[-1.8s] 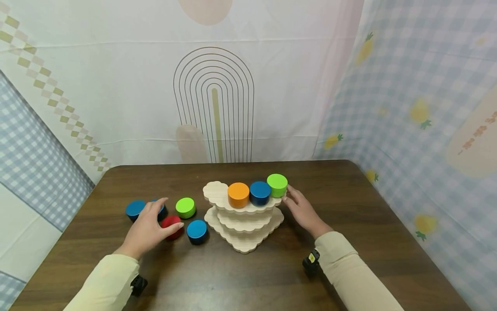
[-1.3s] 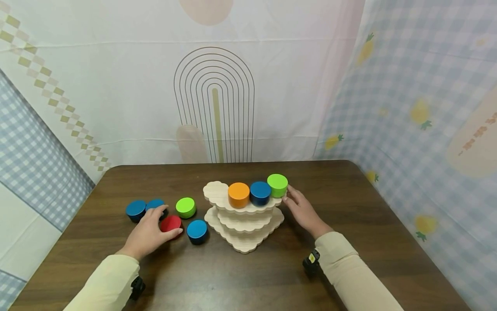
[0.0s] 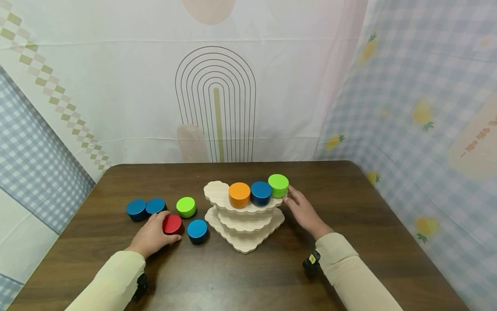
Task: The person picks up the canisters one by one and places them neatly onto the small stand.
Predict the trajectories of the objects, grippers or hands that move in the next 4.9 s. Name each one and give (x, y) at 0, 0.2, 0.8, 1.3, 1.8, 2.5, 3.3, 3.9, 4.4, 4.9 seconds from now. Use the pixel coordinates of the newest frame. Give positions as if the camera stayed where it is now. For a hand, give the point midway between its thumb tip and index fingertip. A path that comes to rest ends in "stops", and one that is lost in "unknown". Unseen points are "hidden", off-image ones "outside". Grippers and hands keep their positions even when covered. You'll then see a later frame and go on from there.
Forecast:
red canister: (172, 225) (173, 226) (171, 224) (172, 214) (177, 204) (193, 192) (205, 188) (213, 188) (216, 186) (217, 186)
left hand: (178, 226) (177, 227) (175, 224) (177, 214) (181, 203) (197, 191) (209, 188) (217, 189) stops

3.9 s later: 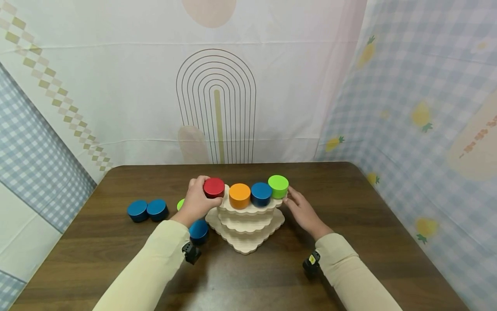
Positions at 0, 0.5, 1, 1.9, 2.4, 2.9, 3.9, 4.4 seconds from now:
left hand: (218, 190) (221, 189) (221, 187) (205, 189) (187, 191) (171, 194) (144, 198) (139, 202)

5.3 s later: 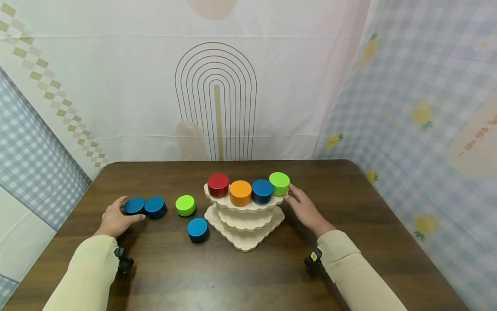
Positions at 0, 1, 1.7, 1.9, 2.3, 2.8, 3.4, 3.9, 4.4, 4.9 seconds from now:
blue canister: (136, 207) (136, 207) (133, 208) (133, 207) (132, 204) (134, 202) (149, 198) (164, 203) (182, 206) (198, 214)
left hand: (137, 206) (139, 206) (135, 206) (135, 205) (134, 202) (136, 199) (151, 195) (167, 198) (184, 202) (200, 209)

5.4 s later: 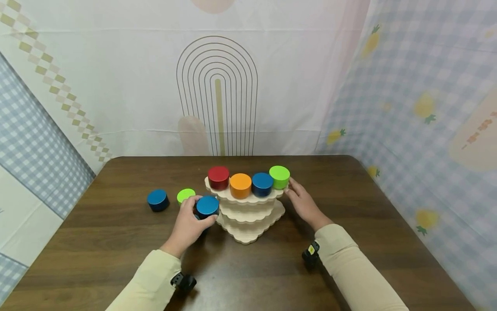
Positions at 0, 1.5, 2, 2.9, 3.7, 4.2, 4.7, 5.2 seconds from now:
blue canister: (207, 208) (221, 208) (224, 205) stops
left hand: (211, 207) (225, 207) (227, 205) (229, 202) (209, 205) (204, 210) (203, 216) (200, 219)

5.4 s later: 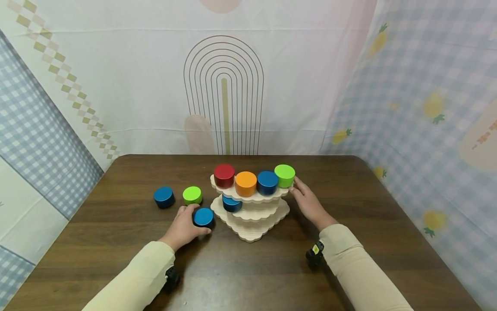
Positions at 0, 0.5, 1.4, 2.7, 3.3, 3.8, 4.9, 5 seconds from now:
blue canister: (204, 219) (204, 219) (205, 216) (222, 219) (238, 221) (250, 221) (259, 213) (260, 212)
left hand: (205, 217) (206, 219) (206, 216) (226, 220) (241, 221) (253, 221) (259, 215) (260, 215)

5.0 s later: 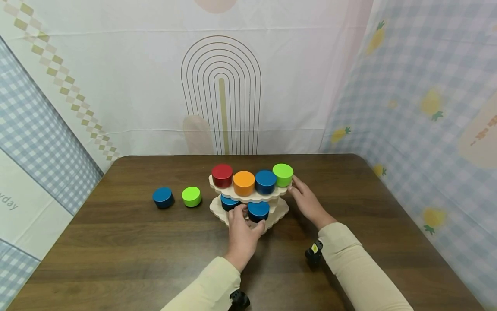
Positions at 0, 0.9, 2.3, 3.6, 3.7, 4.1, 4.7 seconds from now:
left hand: (258, 214) (259, 211) (207, 207) (170, 190) (169, 190) (164, 193) (164, 195)

